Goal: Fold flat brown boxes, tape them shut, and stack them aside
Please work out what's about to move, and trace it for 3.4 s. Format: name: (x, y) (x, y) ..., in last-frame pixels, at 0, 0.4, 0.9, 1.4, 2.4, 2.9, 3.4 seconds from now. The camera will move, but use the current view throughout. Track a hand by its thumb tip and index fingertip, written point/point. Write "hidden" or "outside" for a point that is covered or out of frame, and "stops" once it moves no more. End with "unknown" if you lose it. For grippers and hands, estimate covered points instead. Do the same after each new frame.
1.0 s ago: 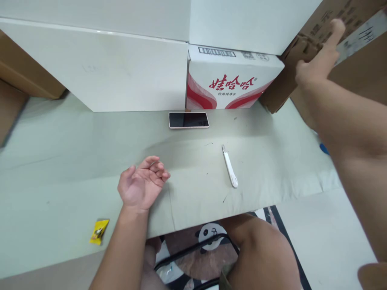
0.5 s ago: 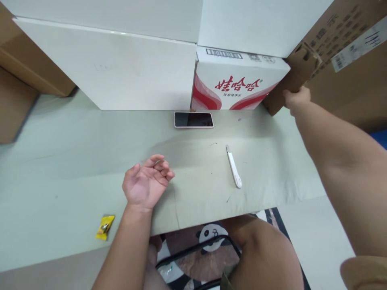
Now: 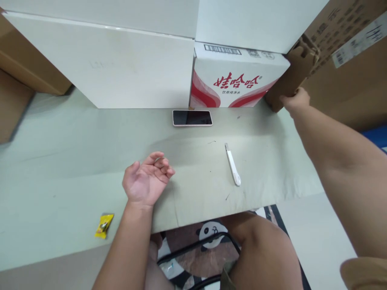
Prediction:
small brown cardboard box: (13, 103) (13, 103) (13, 103) (13, 103) (13, 103) outside (158, 132)
flattened brown cardboard box: (291, 76) (301, 116) stops
left hand: (140, 161)/(160, 156) (125, 157)/(151, 160) (116, 178)/(148, 176) (104, 198)/(147, 187) outside outside outside
right hand: (279, 100)/(287, 92) (275, 152)/(277, 143) (263, 186)/(258, 174) (263, 187)/(258, 174) (47, 155)/(33, 148) outside (123, 186)/(129, 184)

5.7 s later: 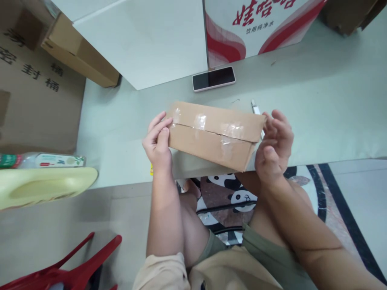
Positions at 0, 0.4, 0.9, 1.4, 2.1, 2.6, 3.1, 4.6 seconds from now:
small brown cardboard box: (215, 135) (211, 110) (239, 103) (223, 119) (220, 124) (221, 127) (212, 129) (224, 125)
white utility knife: (256, 111) (256, 111) (256, 111) (256, 111) (257, 125) (303, 148) (267, 183) (312, 170)
left hand: (166, 128)/(170, 120) (152, 125)/(156, 122) (204, 137)/(201, 146) (199, 151)/(205, 128) (195, 145)/(205, 128) (203, 151)/(209, 129) (203, 155)/(210, 131) (198, 154)/(207, 133)

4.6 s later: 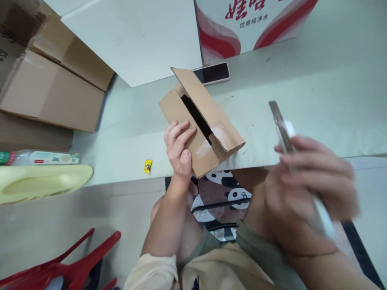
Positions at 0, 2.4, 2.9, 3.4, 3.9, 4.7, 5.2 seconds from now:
small brown cardboard box: (203, 122) (213, 181) (201, 128) (204, 116) outside (335, 22) (335, 22)
white utility knife: (301, 168) (262, 126) stops
right hand: (272, 172)/(279, 169) (244, 147)/(243, 139) (284, 109)/(249, 122) (245, 136)/(248, 138) outside (323, 59)/(313, 52) (136, 108)/(125, 104)

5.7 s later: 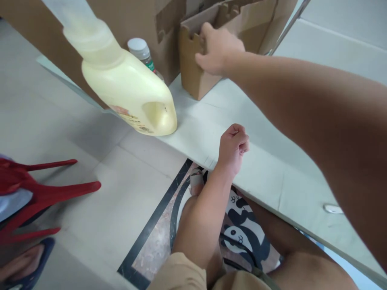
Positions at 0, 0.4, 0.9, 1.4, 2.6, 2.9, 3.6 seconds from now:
taped brown cardboard box: (204, 55) (235, 78) (331, 186) (310, 184) (273, 152) (323, 158) (319, 171)
left hand: (250, 138)/(240, 135) (233, 133)/(228, 137) (331, 142)/(311, 137) (333, 151)/(318, 135) (296, 140)/(289, 140) (315, 158)/(295, 170) (313, 164)/(298, 153)
right hand: (198, 55)/(205, 41) (270, 82)/(271, 81) outside outside outside/(374, 202) outside outside/(380, 213)

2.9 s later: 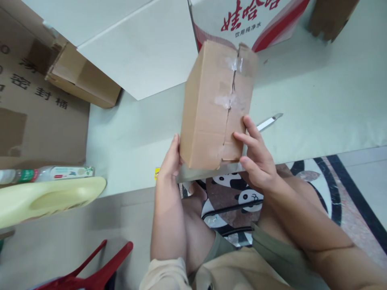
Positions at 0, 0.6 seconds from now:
taped brown cardboard box: (218, 106) (215, 125)
left hand: (181, 132)/(193, 143) (185, 136)/(182, 131)
right hand: (239, 161)/(231, 135) (244, 153)/(235, 140)

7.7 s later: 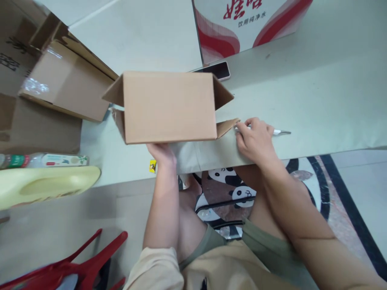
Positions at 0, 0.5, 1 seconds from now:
taped brown cardboard box: hidden (211, 124) (200, 134)
white utility knife: (265, 130) (273, 125) (273, 125)
right hand: (239, 133)/(233, 126) (273, 139)/(234, 120) (225, 158)/(228, 126)

